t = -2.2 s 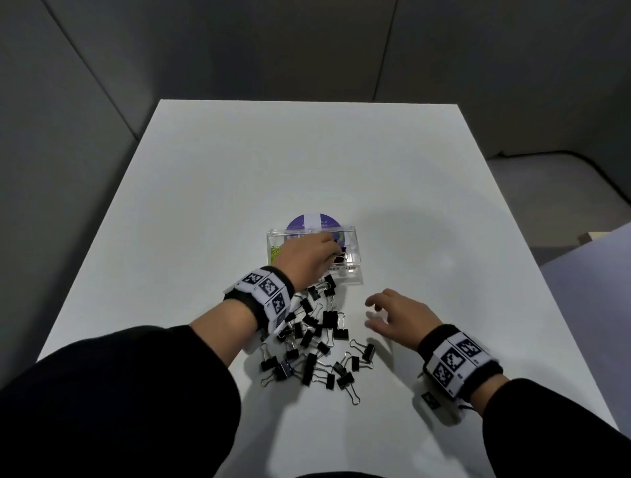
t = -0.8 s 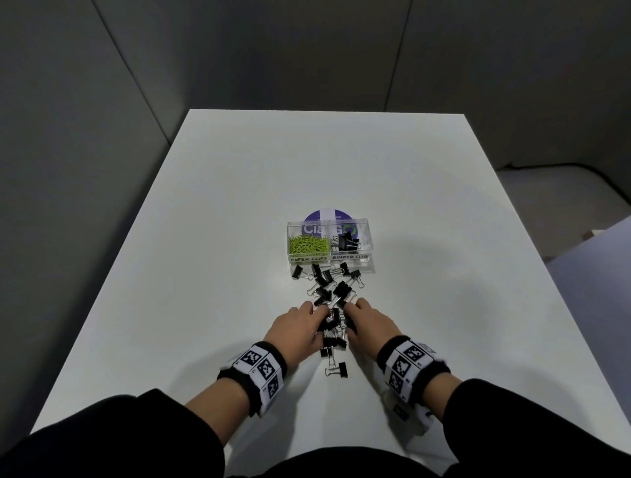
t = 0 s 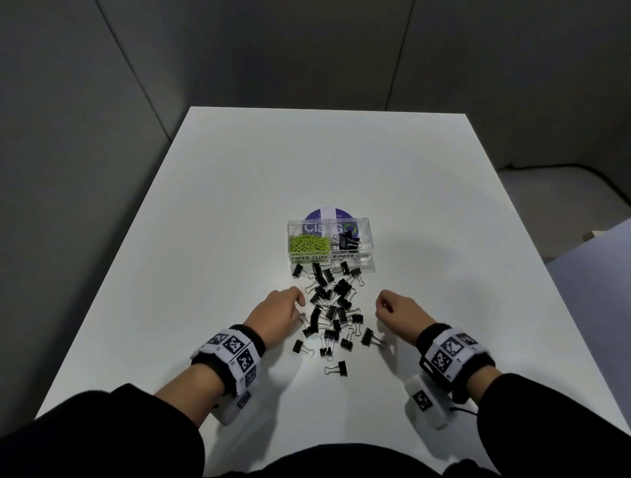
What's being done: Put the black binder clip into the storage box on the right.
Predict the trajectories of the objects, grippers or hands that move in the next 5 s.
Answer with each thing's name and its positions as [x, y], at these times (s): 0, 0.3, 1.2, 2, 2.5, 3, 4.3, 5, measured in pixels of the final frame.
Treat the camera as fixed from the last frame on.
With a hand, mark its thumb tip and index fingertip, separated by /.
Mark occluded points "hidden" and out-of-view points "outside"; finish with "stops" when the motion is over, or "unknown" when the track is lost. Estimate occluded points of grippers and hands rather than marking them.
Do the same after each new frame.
bunch of black binder clips: [333, 311] [333, 311] [332, 309] [332, 303] [333, 298] [333, 298] [333, 298] [333, 322]
left hand: [297, 303]/[303, 298] [310, 342]/[303, 320] [303, 303]/[308, 296] [317, 313]/[317, 296] [311, 302]/[315, 296] [314, 304]/[319, 298] [325, 267]/[336, 263] [324, 345]/[325, 293]
right hand: [376, 308]/[378, 311] [361, 341]/[369, 325] [342, 321]/[355, 304] [343, 317]/[346, 303] [355, 309]/[357, 302] [356, 306]/[356, 299] [358, 279]/[353, 275] [343, 355]/[337, 283]

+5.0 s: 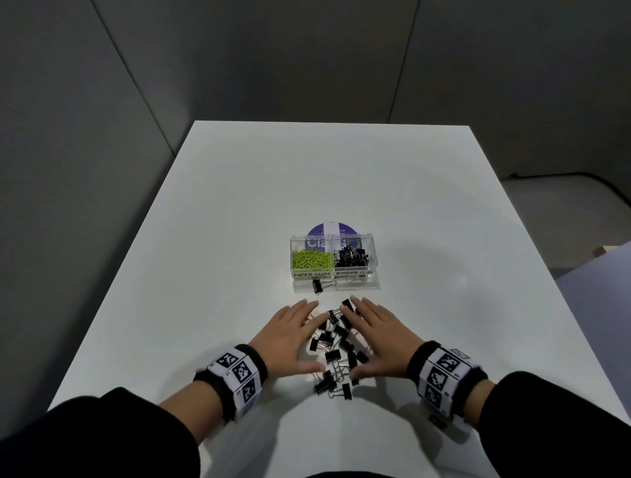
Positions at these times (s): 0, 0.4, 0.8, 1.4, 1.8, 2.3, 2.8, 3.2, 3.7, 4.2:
bunch of black binder clips: [337, 343] [337, 332] [334, 322] [329, 312] [329, 315] [332, 309] [339, 308] [350, 248] [354, 256] [354, 256]
left hand: [327, 368]/[329, 312] [330, 356]/[328, 302] [318, 344]/[314, 329] [314, 313]/[319, 289] [317, 310]/[319, 295] [320, 318]/[325, 300] [298, 299]/[307, 297] [309, 275]/[299, 283] [355, 249]/[361, 238] [320, 287]/[323, 282]
right hand: [347, 380]/[341, 302] [343, 368]/[341, 297] [338, 337]/[337, 297] [339, 326]/[341, 303] [336, 324]/[337, 301] [333, 319]/[328, 300] [335, 315]/[337, 306] [355, 243]/[352, 245] [376, 270]/[370, 266] [347, 306]/[334, 289]

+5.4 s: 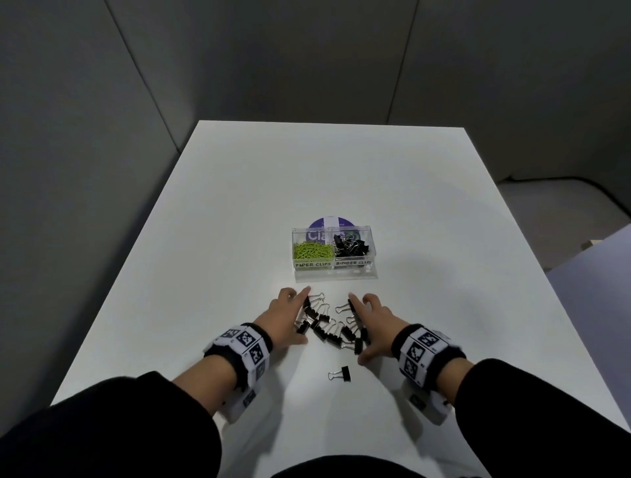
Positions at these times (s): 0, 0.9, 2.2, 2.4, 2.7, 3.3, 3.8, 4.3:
black binder clip: [359, 346] [379, 375] [379, 375] [379, 375] [379, 375] [369, 347] hidden hidden
bunch of black binder clips: [330, 330] [334, 311] [338, 238] [347, 237] [351, 243] [351, 243] hidden hidden
left hand: [308, 339]/[309, 286] [327, 322]/[324, 300] [331, 241]/[329, 233] [344, 236]/[348, 222] [344, 284]/[345, 271] [313, 326]/[320, 309] [312, 305]/[314, 308] [331, 327]/[326, 316]
right hand: [359, 364]/[348, 293] [337, 323]/[342, 301] [350, 232]/[346, 218] [372, 242]/[368, 234] [378, 335]/[377, 326] [367, 347]/[367, 341] [363, 325]/[362, 320] [365, 332]/[363, 331]

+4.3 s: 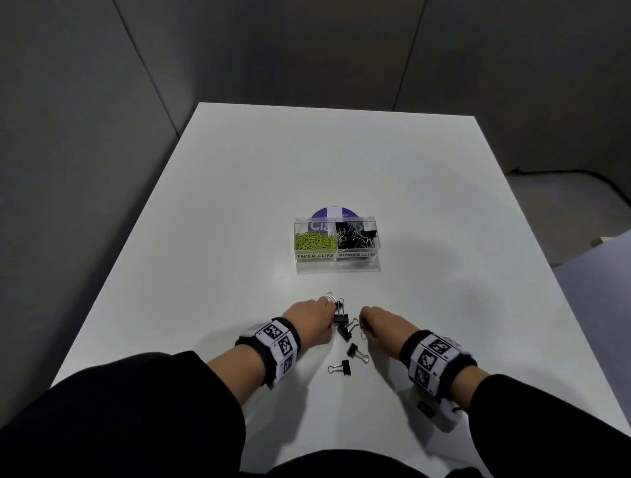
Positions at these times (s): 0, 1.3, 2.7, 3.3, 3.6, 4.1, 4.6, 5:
black binder clip: [345, 368] [363, 330] hidden hidden hidden hidden hidden hidden
bunch of black binder clips: hidden [335, 301] [338, 305] [331, 304] [333, 291] [333, 309] [334, 323] [313, 309]
bunch of black binder clips: hidden hidden [343, 329] [345, 330] [361, 326] [368, 344] [375, 293] [354, 227]
left hand: [332, 319]/[328, 308] [330, 305]/[337, 292] [340, 310]/[353, 296] [330, 304]/[322, 297] [326, 294]/[325, 285] [330, 310]/[333, 306] [331, 322]/[330, 310] [315, 308]/[312, 300]
right hand: [367, 325]/[364, 324] [368, 323]/[367, 325] [349, 333]/[337, 317] [345, 335]/[347, 319] [355, 323]/[351, 311] [358, 350]/[373, 337] [368, 298]/[374, 290] [356, 232]/[351, 219]

